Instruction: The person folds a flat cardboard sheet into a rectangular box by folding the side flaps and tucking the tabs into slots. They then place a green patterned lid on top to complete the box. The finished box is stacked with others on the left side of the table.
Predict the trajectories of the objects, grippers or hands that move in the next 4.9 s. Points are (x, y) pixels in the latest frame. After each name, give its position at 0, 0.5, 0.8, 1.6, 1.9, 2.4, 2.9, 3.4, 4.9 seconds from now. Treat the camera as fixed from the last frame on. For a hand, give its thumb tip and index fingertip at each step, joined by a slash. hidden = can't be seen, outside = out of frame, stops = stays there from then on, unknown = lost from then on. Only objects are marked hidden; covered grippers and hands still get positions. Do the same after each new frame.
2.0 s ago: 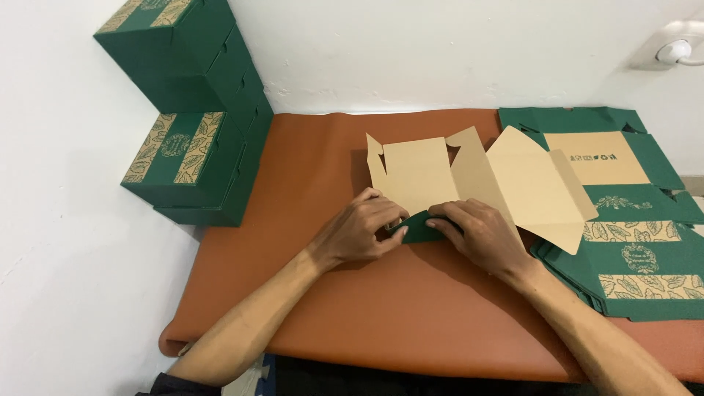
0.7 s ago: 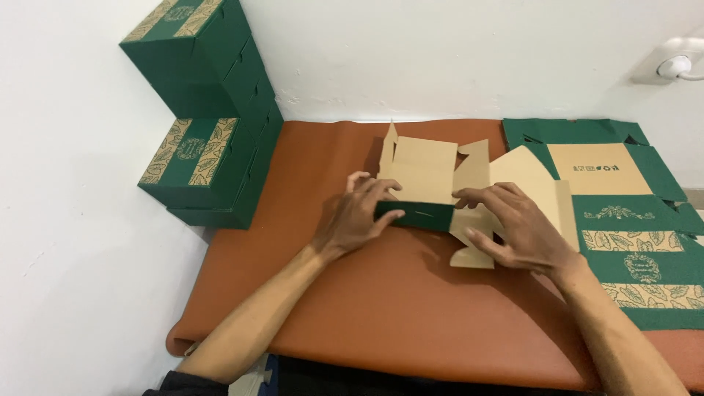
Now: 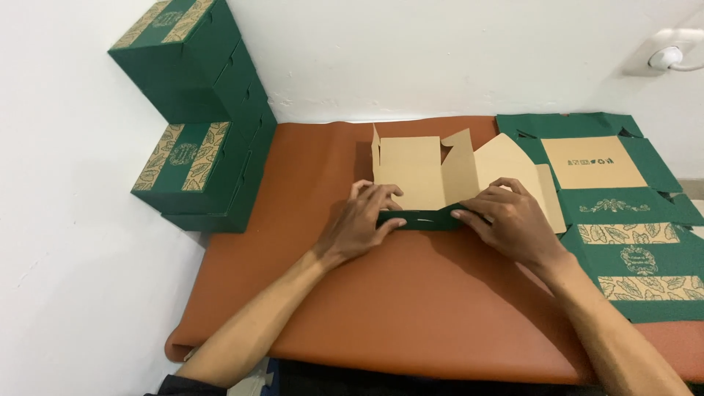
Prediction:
green patterned cardboard box: (429, 187) (430, 188) (428, 190) (428, 191) (426, 192) (429, 193) (428, 196) (426, 193) (422, 203)
left hand: (401, 221)/(399, 198) (407, 227)/(407, 201) (409, 227)/(409, 202) (411, 230)/(410, 202) (410, 230)/(410, 203) (410, 232)/(411, 204) (413, 235)/(413, 208) (415, 234)/(412, 224) (351, 241)/(393, 222)
right hand: (457, 214)/(459, 206) (444, 217)/(450, 215) (441, 220)/(453, 217) (441, 224)/(444, 219) (440, 229)/(445, 224) (440, 233)/(443, 228) (441, 237)/(451, 233) (436, 229)/(439, 223) (426, 262)/(409, 249)

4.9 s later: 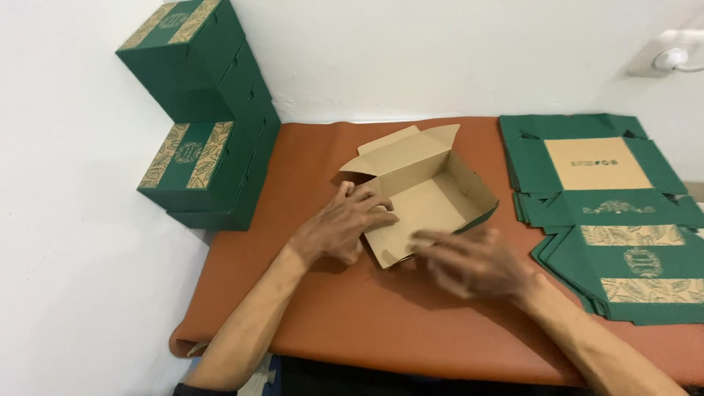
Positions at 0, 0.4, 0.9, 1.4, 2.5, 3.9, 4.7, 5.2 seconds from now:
green patterned cardboard box: (424, 204) (414, 190) (412, 189) (411, 187) (413, 183) (413, 183) (428, 214) (410, 219)
left hand: (352, 240)/(394, 222) (393, 221)/(384, 221) (403, 219)/(393, 223) (406, 218)/(400, 221) (395, 214)/(387, 214) (401, 210)/(413, 198) (406, 237)/(396, 235) (374, 208)/(396, 190)
right hand: (427, 262)/(409, 249) (442, 257)/(449, 243) (435, 214)/(452, 218) (438, 218)/(453, 220) (442, 216)/(453, 212) (430, 218)/(435, 206) (464, 229)/(445, 206) (481, 233)/(445, 211)

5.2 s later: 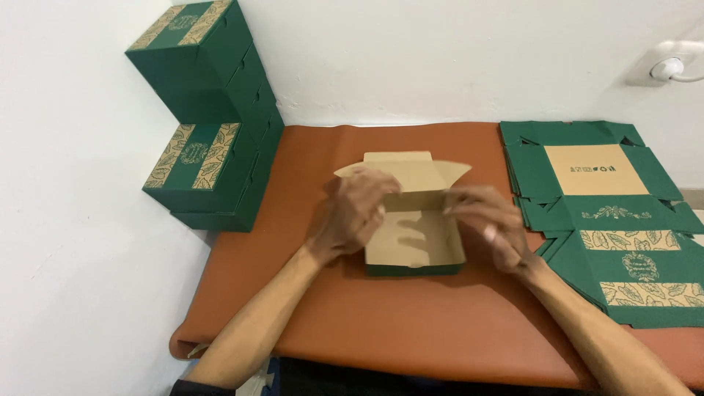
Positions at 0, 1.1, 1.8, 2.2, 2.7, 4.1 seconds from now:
green patterned cardboard box: (414, 222) (425, 207) (428, 203) (429, 198) stops
left hand: (378, 211)/(399, 194) (369, 181)/(377, 161) (377, 188)/(387, 169) (382, 201)/(387, 179) (376, 204)/(387, 186) (401, 231)/(411, 194)
right hand: (484, 237)/(448, 215) (487, 181)/(498, 171) (480, 190)/(479, 171) (478, 197)/(474, 179) (473, 216)/(467, 191) (452, 225)/(455, 203)

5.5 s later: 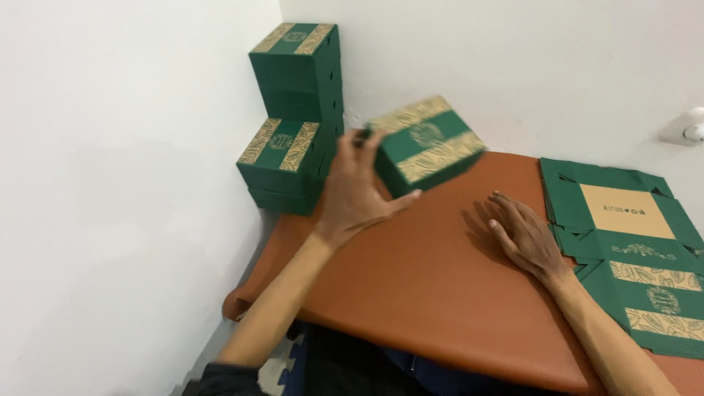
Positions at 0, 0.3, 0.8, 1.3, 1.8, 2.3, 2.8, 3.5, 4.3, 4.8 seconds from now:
green patterned cardboard box: (426, 143) (262, 132) (283, 149) stops
flat green and tan cardboard sheet: (641, 251) (641, 251) (641, 251) (641, 251) (655, 254) (652, 252) (649, 227) (505, 218) (481, 216) (476, 215)
left hand: (422, 201)/(389, 130) (296, 164)/(224, 133) (316, 167)/(280, 133) (429, 212)/(431, 171) (436, 222)/(441, 188) (438, 222)/(439, 191) (435, 222)/(436, 189) (445, 230)/(435, 180) (435, 227)/(416, 207) (447, 237)/(452, 214)
right hand: (488, 224)/(491, 195) (484, 219)/(482, 213) (485, 218)/(484, 214) (501, 232)/(505, 224) (557, 219)/(575, 220) (586, 198)/(590, 208) (680, 167)/(682, 179) (592, 187)/(588, 188) (512, 228)/(521, 216) (507, 245)/(499, 244)

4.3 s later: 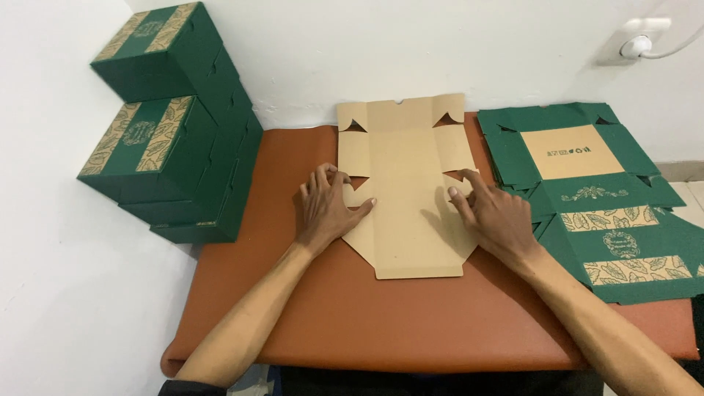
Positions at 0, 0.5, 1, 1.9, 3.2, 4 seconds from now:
flat green and tan cardboard sheet: (407, 187) (399, 185) (396, 189) (400, 188) (386, 194) (378, 201)
left hand: (372, 206)/(348, 187) (385, 215)/(385, 188) (411, 234)/(410, 206) (410, 242)/(417, 240) (384, 200)/(375, 211) (365, 210)/(364, 207)
right hand: (452, 193)/(461, 177) (448, 214)/(439, 214) (442, 220)/(433, 210) (443, 214)/(445, 214) (422, 243)/(430, 241) (419, 237)/(400, 239)

